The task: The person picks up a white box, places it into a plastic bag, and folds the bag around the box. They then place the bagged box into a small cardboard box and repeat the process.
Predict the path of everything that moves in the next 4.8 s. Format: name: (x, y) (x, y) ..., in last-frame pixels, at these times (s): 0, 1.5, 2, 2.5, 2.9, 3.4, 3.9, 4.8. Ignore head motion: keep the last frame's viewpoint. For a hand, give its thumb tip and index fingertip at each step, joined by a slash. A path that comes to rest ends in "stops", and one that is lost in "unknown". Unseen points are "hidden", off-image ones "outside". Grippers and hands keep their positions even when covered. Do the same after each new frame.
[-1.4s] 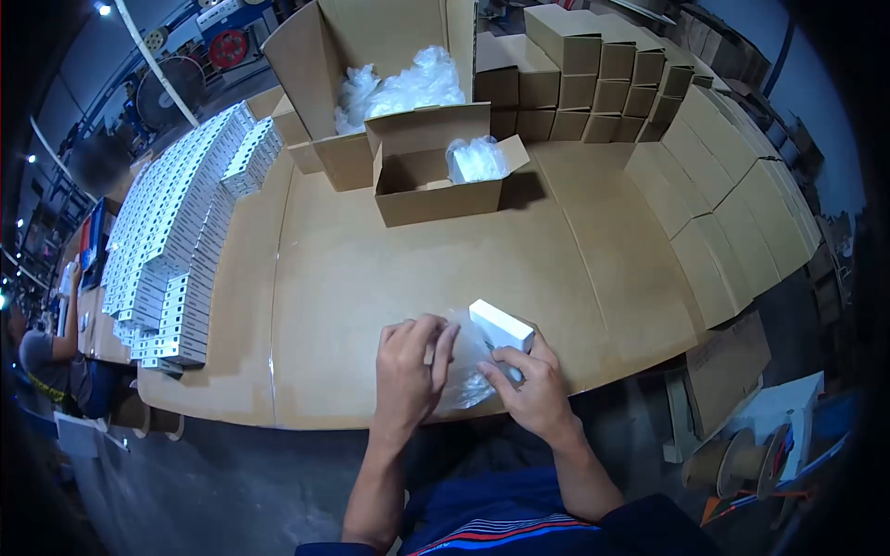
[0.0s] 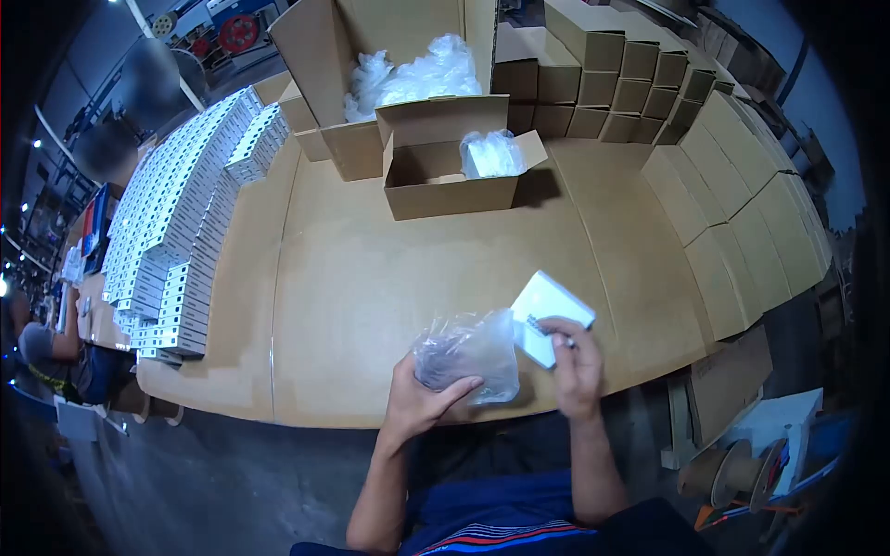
white box with logo: (551, 317) (473, 322) (457, 328) (478, 352) (479, 350) (481, 348) (476, 355) (486, 344)
clear plastic bag: (469, 359) (475, 375) (459, 366) (474, 349) (475, 347) (479, 348) (472, 348) (482, 345)
left hand: (480, 380)/(463, 346) (448, 358)/(452, 337) (413, 345)/(436, 328) (433, 352)/(435, 317) (426, 345)/(425, 312) (449, 342)/(463, 339) (432, 333)/(440, 348) (466, 358)/(452, 329)
right hand: (549, 341)/(542, 324) (497, 292)/(504, 284) (498, 332)/(491, 322) (522, 328)/(516, 320) (488, 354)/(496, 319) (508, 344)/(506, 336) (495, 369)/(496, 340) (506, 343)/(510, 319)

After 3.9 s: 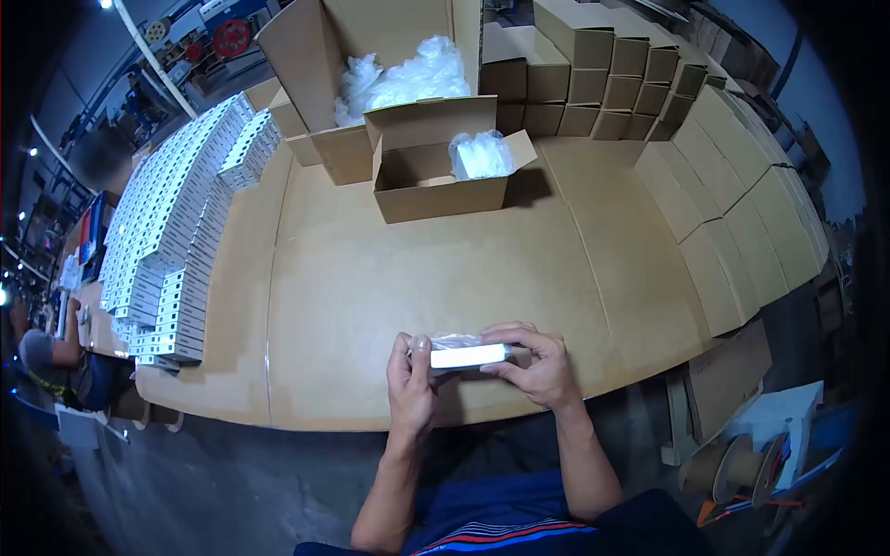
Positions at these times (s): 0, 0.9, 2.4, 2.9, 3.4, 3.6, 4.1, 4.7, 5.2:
white box with logo: (467, 357) (477, 345) (454, 165) stops
clear plastic bag: (463, 350) (473, 347) (452, 162) stops
white box with logo: hidden hidden hidden hidden hidden hidden (154, 259) (210, 213) (426, 38)
left hand: (423, 336)/(430, 350) (457, 360)/(442, 331) (401, 234)/(378, 190) (402, 236)/(377, 185) (242, 290)/(205, 261) (168, 278)/(140, 259) (152, 276)/(145, 251) (221, 251)/(211, 237) (347, 66)/(348, 65)
right hand: (486, 371)/(486, 342) (496, 344)/(499, 321) (456, 169)/(461, 166) (449, 192)/(450, 158) (445, 190)/(441, 152) (261, 222)/(235, 192) (186, 254)/(154, 232) (223, 220)/(216, 203) (420, 64)/(410, 59)

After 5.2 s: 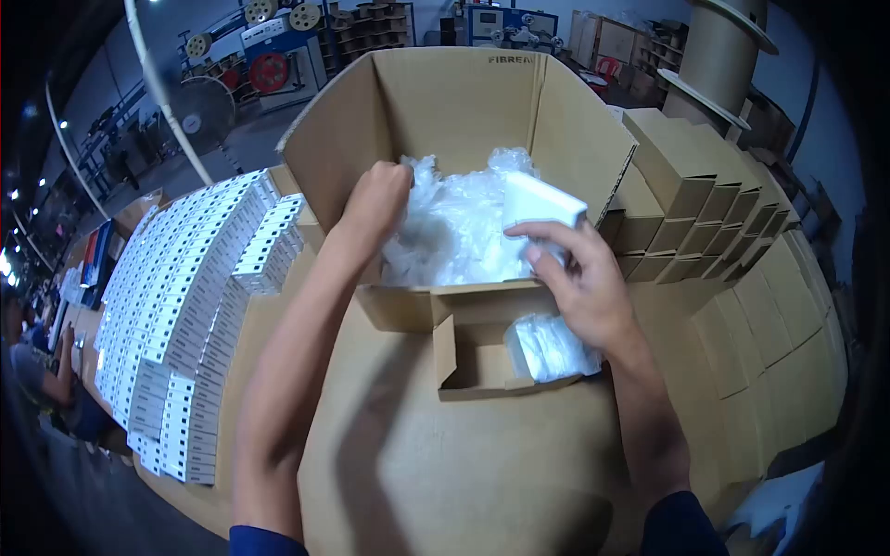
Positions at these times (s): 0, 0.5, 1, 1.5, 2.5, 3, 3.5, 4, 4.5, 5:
white box with logo: (544, 211) (515, 156) (522, 152) (510, 153) (602, 320) (580, 507) (573, 536) (579, 536) (589, 519) (589, 517)
clear plastic bag: hidden (445, 184) (477, 169) (456, 195) (516, 351) (525, 529) outside outside (539, 526) (545, 547)
left hand: (403, 189)/(405, 185) (422, 168)/(412, 169) (424, 167)/(421, 154) (455, 157)/(456, 164) (475, 317)/(463, 325) outside outside (533, 552)/(519, 552) (528, 552)/(524, 532) outside/(535, 530)
right hand: (532, 256)/(516, 239) (492, 189)/(491, 169) (498, 159)/(495, 172) (489, 177)/(497, 177) (562, 387)/(566, 327) (556, 542)/(564, 527) outside/(558, 555) outside/(564, 554) (571, 542)/(565, 537) (572, 539)/(572, 534)

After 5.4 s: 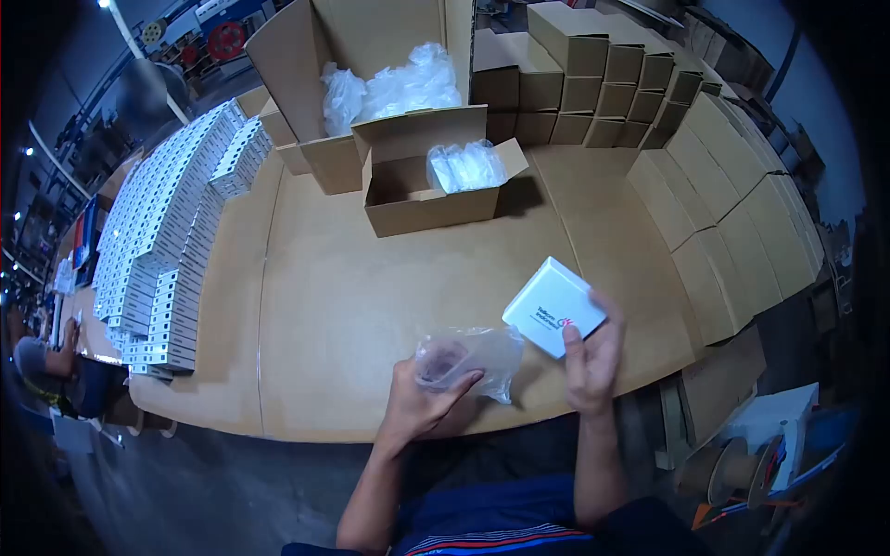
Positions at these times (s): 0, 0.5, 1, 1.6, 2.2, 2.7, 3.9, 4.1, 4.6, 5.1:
white box with logo: (553, 307) (480, 331) (463, 336) (455, 332) (467, 351) (472, 356) (471, 353) (466, 349) (437, 325) (419, 137)
clear plastic bag: (471, 361) (482, 379) (471, 372) (458, 365) (466, 346) (469, 355) (467, 350) (462, 350) (430, 326) (419, 141)
left hand: (477, 374)/(463, 355) (484, 384)/(472, 355) (483, 380)/(458, 337) (416, 347)/(432, 329) (412, 349)/(424, 318) (439, 352)/(450, 347) (459, 368)/(458, 342) (455, 362)/(445, 332) (425, 335)/(411, 294) (417, 224)/(407, 186)
right hand: (567, 327)/(587, 293) (521, 345)/(500, 331) (502, 337)/(474, 322) (498, 345)/(499, 332) (479, 356)/(495, 317) (499, 352)/(495, 348) (487, 366)/(483, 339) (489, 356)/(490, 324) (476, 338)/(467, 329) (435, 159)/(442, 152)

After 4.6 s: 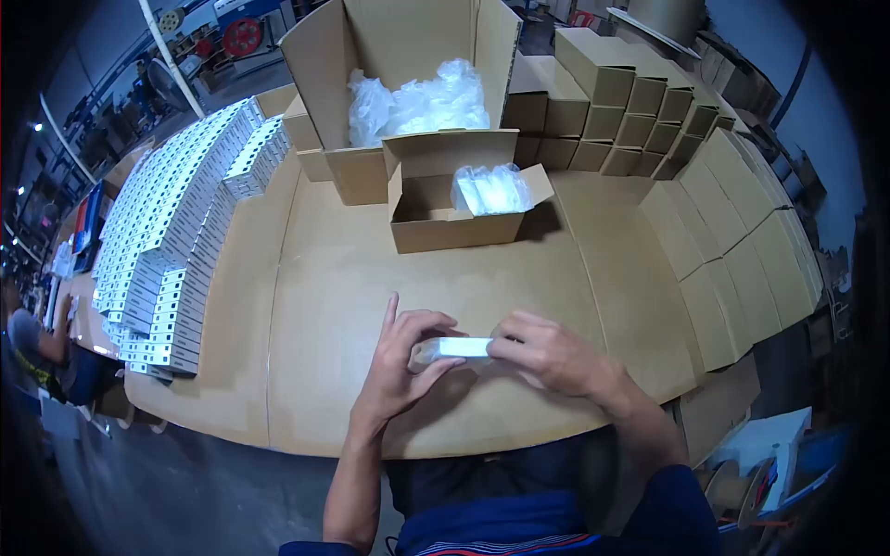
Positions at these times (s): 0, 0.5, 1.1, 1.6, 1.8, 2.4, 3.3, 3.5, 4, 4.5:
white box with logo: (463, 347) (453, 158) (453, 191) (448, 197) stops
clear plastic bag: (456, 349) (452, 161) (451, 187) (447, 194) stops
white box with logo: hidden hidden hidden (167, 360) (167, 360) (164, 362) (255, 307) (352, 211) (454, 64) (435, 75)
left hand: (452, 358)/(443, 317) (445, 245)/(438, 206) (447, 261)/(445, 224) (418, 288)/(412, 243) (294, 346)/(276, 320) (173, 386)/(152, 367) (269, 348)/(256, 339) (324, 254)/(314, 230) (384, 82)/(392, 73) (391, 36)/(383, 33)
right hand: (503, 363)/(496, 354) (472, 182)/(480, 177) (460, 203)/(467, 196) (460, 197)/(473, 204) (434, 222)/(454, 194) (188, 358)/(164, 345) (246, 311)/(234, 293) (358, 220)/(339, 222) (436, 83)/(435, 74) (420, 71)/(421, 79)

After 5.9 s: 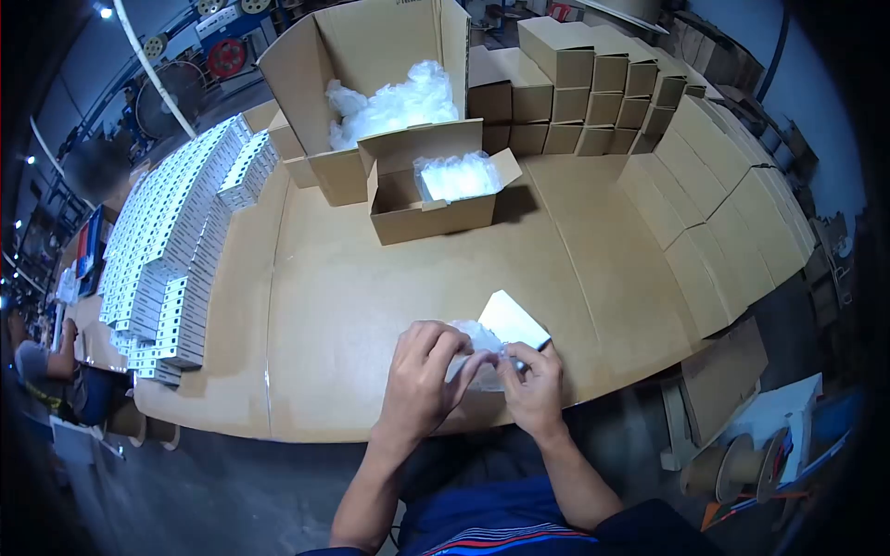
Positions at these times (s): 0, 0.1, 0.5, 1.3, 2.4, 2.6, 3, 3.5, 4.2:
white box with logo: (512, 327) (506, 332) (526, 334) (513, 341) (454, 332) (459, 333) (447, 341) (457, 359) (460, 355)
clear plastic bag: (476, 354) (475, 368) (476, 335) (458, 360) (463, 386) (465, 389) (455, 379) (455, 354) (456, 355)
left hand: (477, 361)/(464, 341) (469, 353)/(456, 345) (425, 340)/(389, 316) (467, 373)/(455, 358) (469, 387)/(455, 361) (434, 371)/(447, 358) (412, 363)/(433, 351) (406, 360)/(423, 335) (427, 349)/(443, 349)
right hand: (492, 359)/(498, 352) (489, 366)/(494, 356) (506, 361)/(509, 361) (513, 368)/(501, 361) (484, 330)/(463, 322) (484, 321)/(462, 316) (493, 339)/(483, 330) (496, 335)/(485, 322) (497, 347)/(497, 338)

